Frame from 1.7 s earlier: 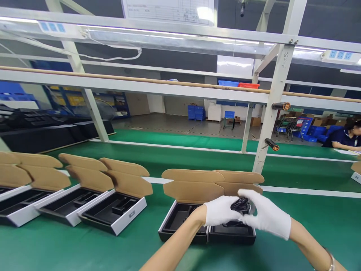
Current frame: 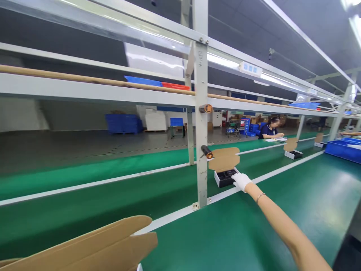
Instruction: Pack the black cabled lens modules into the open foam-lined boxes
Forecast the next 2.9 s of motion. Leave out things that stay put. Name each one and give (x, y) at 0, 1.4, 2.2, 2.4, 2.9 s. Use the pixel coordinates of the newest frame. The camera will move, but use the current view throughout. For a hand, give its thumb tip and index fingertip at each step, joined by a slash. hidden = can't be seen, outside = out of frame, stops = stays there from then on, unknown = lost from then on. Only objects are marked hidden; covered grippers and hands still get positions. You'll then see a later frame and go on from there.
open foam-lined cardboard box: (226, 169) (273, 165) stops
right hand: (233, 187)/(234, 182) outside outside outside (249, 203)/(254, 209)

